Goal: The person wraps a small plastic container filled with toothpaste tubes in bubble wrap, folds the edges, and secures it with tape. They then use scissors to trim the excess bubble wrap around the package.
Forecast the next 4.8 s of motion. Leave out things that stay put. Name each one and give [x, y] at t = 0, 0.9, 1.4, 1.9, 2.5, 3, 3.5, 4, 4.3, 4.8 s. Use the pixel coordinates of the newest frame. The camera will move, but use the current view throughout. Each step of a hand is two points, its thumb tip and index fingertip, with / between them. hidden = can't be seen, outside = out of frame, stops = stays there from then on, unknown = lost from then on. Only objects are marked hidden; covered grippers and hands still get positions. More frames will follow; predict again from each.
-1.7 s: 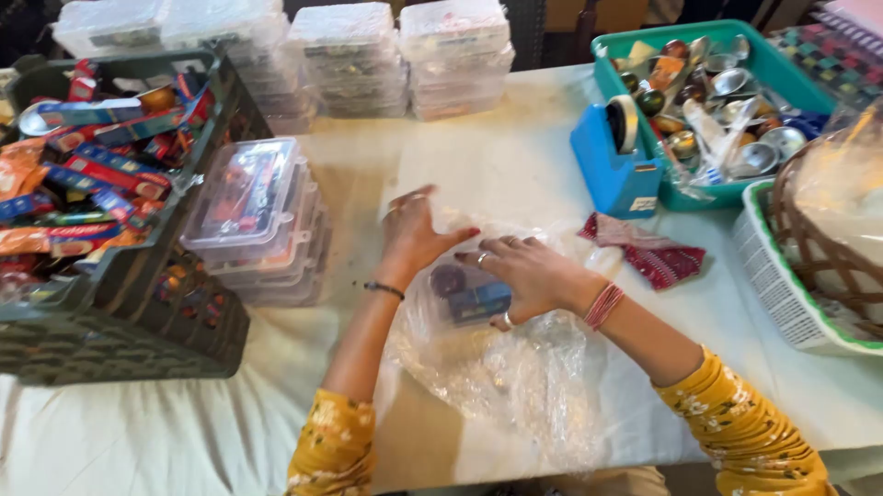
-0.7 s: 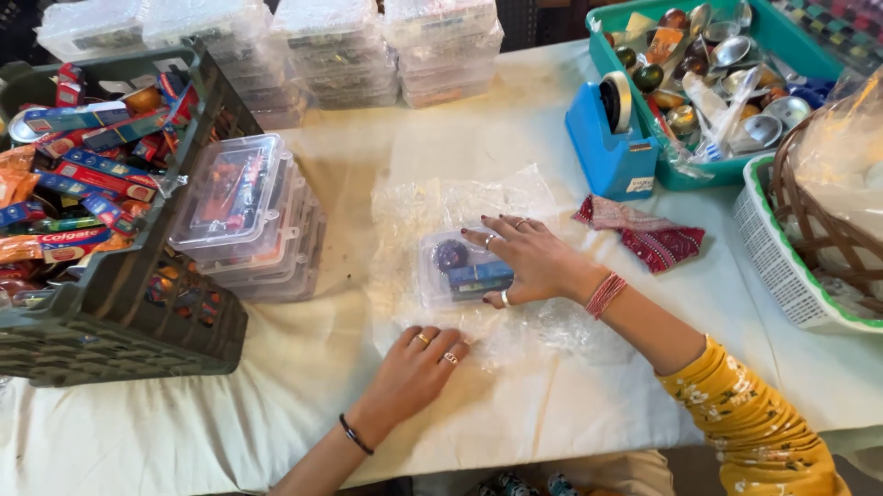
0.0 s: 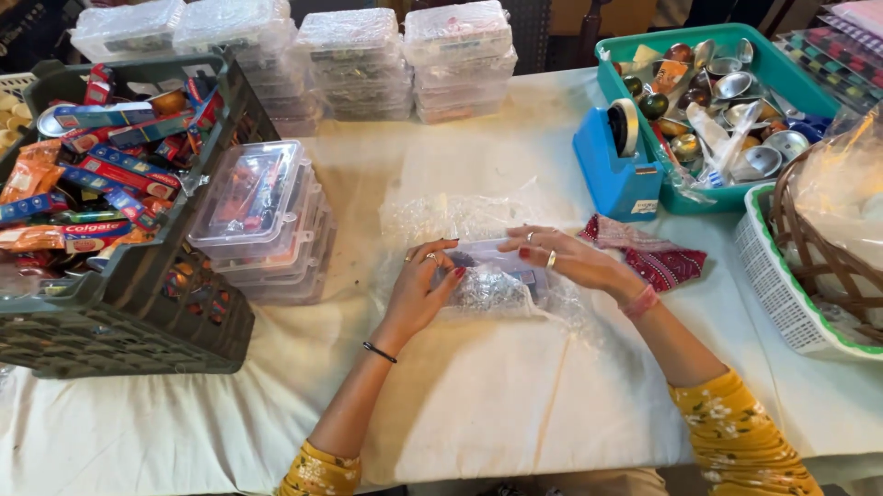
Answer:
left hand: [460, 274]/[451, 274] [420, 246]/[403, 251] [518, 313]/[501, 266] [517, 311]/[501, 261] [506, 297]/[494, 263] [508, 297]/[494, 271] [505, 296]/[495, 276] [439, 254]/[449, 238] [398, 268]/[396, 274] [503, 297]/[494, 252]
right hand: [522, 260]/[503, 249] [520, 266]/[531, 265] [572, 226]/[549, 229] [561, 248]/[561, 241] [482, 221]/[481, 217] [516, 267]/[501, 253] [520, 295]/[505, 265] [517, 298]/[504, 264] [516, 299]/[506, 267] [518, 300]/[507, 259]

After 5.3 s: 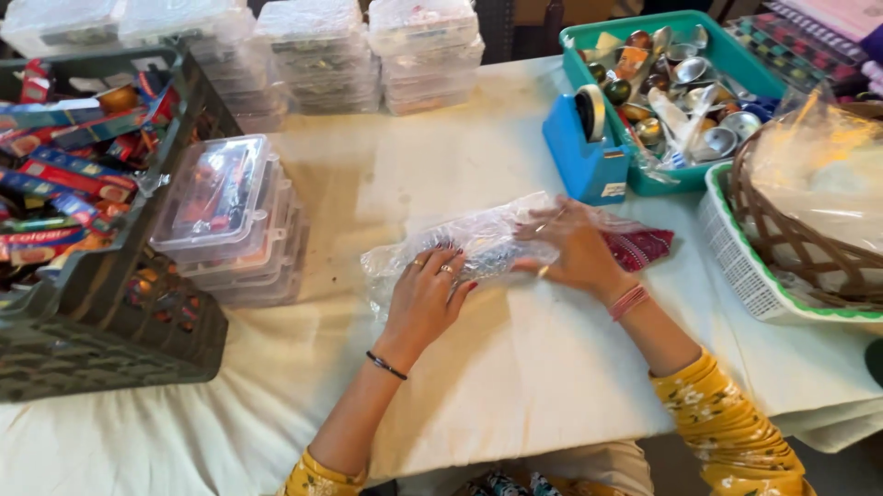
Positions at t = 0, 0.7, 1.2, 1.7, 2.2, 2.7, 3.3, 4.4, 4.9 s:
small clear plastic container with toiletries: [472, 251] [477, 253] [471, 251] [468, 246] [462, 249] [463, 251] [474, 241] [460, 221] [449, 234]
sheet of bubble wrap: [472, 249] [476, 250] [472, 249] [465, 245] [462, 247] [465, 248] [478, 235] [459, 210] [447, 221]
left hand: [471, 285]/[461, 257] [474, 285]/[464, 260] [470, 286]/[461, 259] [468, 286]/[460, 259] [467, 286]/[457, 260] [473, 290]/[460, 243] [491, 292]/[466, 237] [455, 173]/[436, 158] [450, 181]/[443, 177]
right hand: [519, 265]/[526, 232] [642, 129]/[628, 129] [622, 169]/[614, 178] [610, 198]/[595, 195] [475, 248]/[471, 236] [475, 252]/[489, 243] [500, 257]/[523, 272] [489, 176]/[492, 178] [463, 164]/[483, 172]

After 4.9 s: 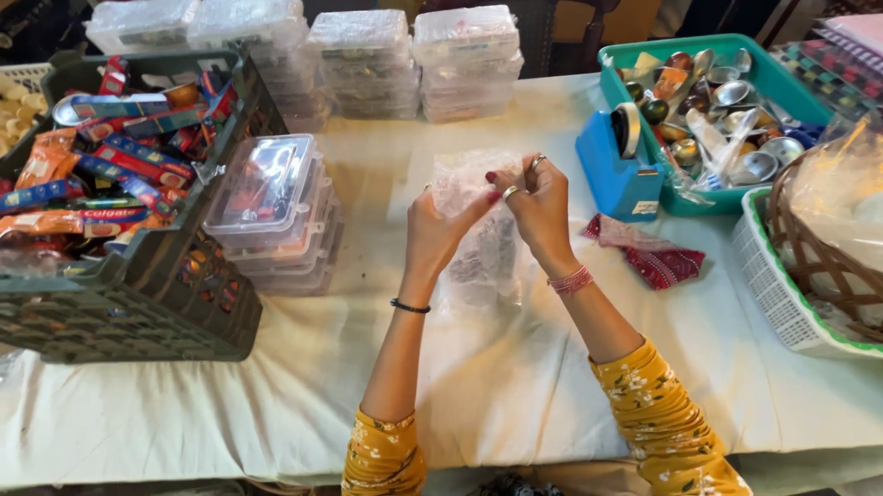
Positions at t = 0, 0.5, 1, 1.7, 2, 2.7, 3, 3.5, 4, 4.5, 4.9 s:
small clear plastic container with toiletries: [480, 242] [486, 240] [502, 247] [511, 247] [516, 246] [514, 246] [518, 241] [529, 233] stops
sheet of bubble wrap: [480, 230] [484, 232] [498, 238] [510, 245] [514, 246] [514, 246] [518, 241] [529, 233] stops
left hand: [486, 191]/[479, 188] [484, 185]/[487, 167] [494, 191]/[481, 175] [502, 196]/[500, 183] [498, 190]/[499, 187] [518, 217]/[513, 181] [518, 215]/[519, 186] [528, 226]/[532, 201] stops
right hand: [500, 175]/[518, 184] [512, 187]/[511, 181] [505, 196]/[515, 167] [522, 191]/[523, 184] [518, 202]/[512, 189] [545, 199]/[526, 187] [555, 228]/[529, 185] [645, 154]/[659, 168] [659, 186]/[653, 186] [648, 198]/[642, 196] [597, 209]/[585, 206]

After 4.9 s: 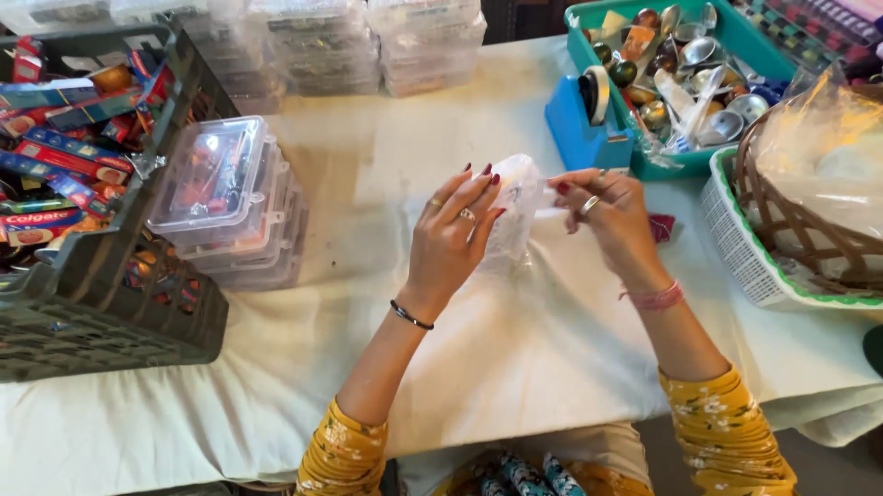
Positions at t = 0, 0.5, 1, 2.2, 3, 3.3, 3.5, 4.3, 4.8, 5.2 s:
small clear plastic container with toiletries: [497, 212] [492, 220] [486, 219] [461, 204] [465, 220] [468, 222] stops
sheet of bubble wrap: [497, 212] [492, 220] [486, 219] [459, 184] [464, 205] [467, 205] [467, 217] [469, 216] stops
left hand: [497, 213]/[497, 184] [494, 213]/[487, 203] [493, 219]/[493, 175] [435, 214]/[422, 171] [420, 148]/[404, 148] [434, 165]/[433, 156] [462, 194]/[459, 171] [447, 158]/[456, 146] [467, 199]/[469, 182] [465, 188]/[469, 168]
right hand: [567, 186]/[555, 183] [516, 192]/[508, 188] [504, 195]/[527, 173] [498, 191]/[495, 162] [496, 181]/[481, 167] [509, 188]/[495, 162] [498, 205]/[483, 172] [480, 202]/[478, 168] [490, 194]/[486, 165] [510, 172]/[509, 165]

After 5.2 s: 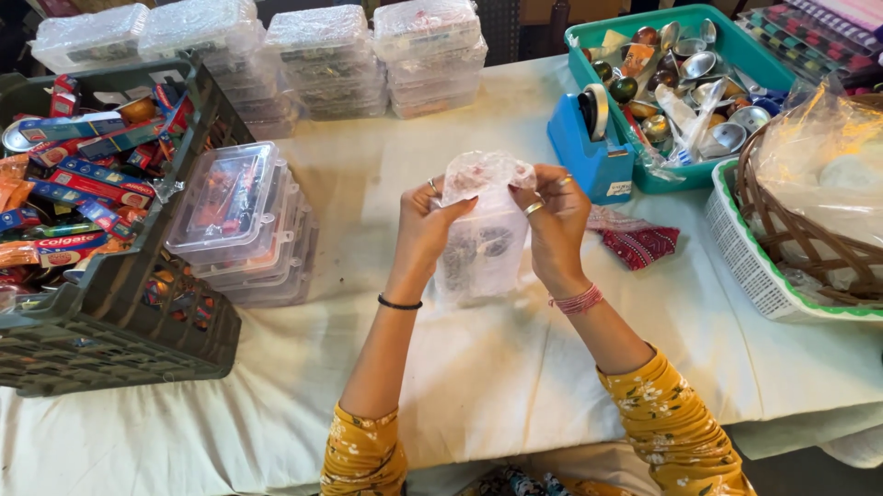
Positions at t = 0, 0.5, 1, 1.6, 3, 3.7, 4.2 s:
small clear plastic container with toiletries: [483, 234] [490, 238] [498, 237] [487, 243] [483, 217] [461, 221] [462, 217]
sheet of bubble wrap: [483, 225] [490, 230] [498, 232] [487, 240] [483, 217] [461, 221] [462, 217]
left hand: [475, 201]/[478, 181] [470, 215]/[484, 153] [507, 204]/[507, 189] [475, 198]/[482, 188] [472, 218]/[471, 197] [462, 221]/[461, 201] [463, 218]/[458, 199]
right hand: [518, 185]/[517, 178] [492, 200]/[519, 164] [525, 182]/[535, 176] [497, 209]/[506, 171] [500, 188]/[504, 170] [624, 133]/[625, 137] [626, 193]/[618, 193]

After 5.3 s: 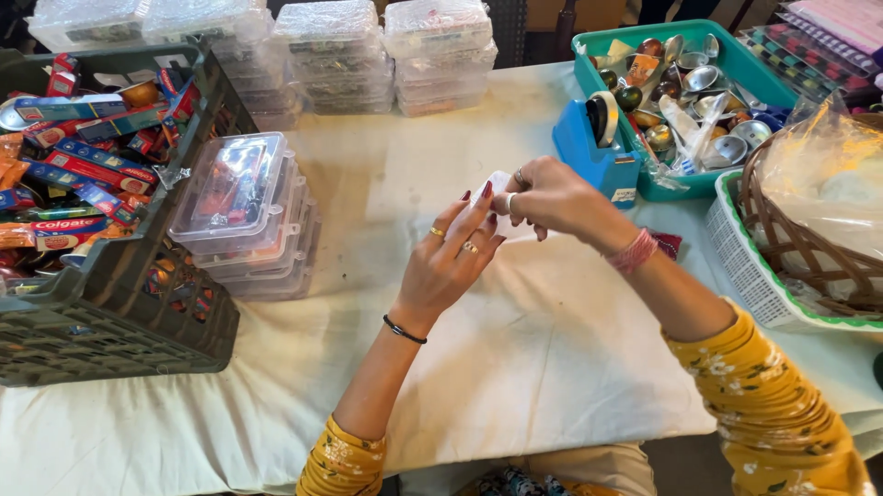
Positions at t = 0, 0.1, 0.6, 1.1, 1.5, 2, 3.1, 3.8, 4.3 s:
small clear plastic container with toiletries: [494, 215] [496, 215] [483, 219] [446, 211] [470, 203] [449, 194] [324, 21] stops
sheet of bubble wrap: [494, 215] [496, 215] [483, 219] [446, 211] [470, 203] [449, 194] [324, 21] stops
left hand: [499, 234]/[482, 227] [498, 232]/[482, 230] [486, 236]/[480, 223] [402, 199]/[364, 170] [366, 194]/[402, 183] [404, 212]/[388, 197] [457, 305]/[432, 255] stops
right hand: [495, 199]/[510, 212] [494, 201]/[507, 211] [502, 211]/[520, 191] [503, 223]/[531, 196] [534, 245]/[513, 214] [484, 230]/[483, 184] [388, 45]/outside [455, 129]/[450, 40] [450, 106]/[445, 38]

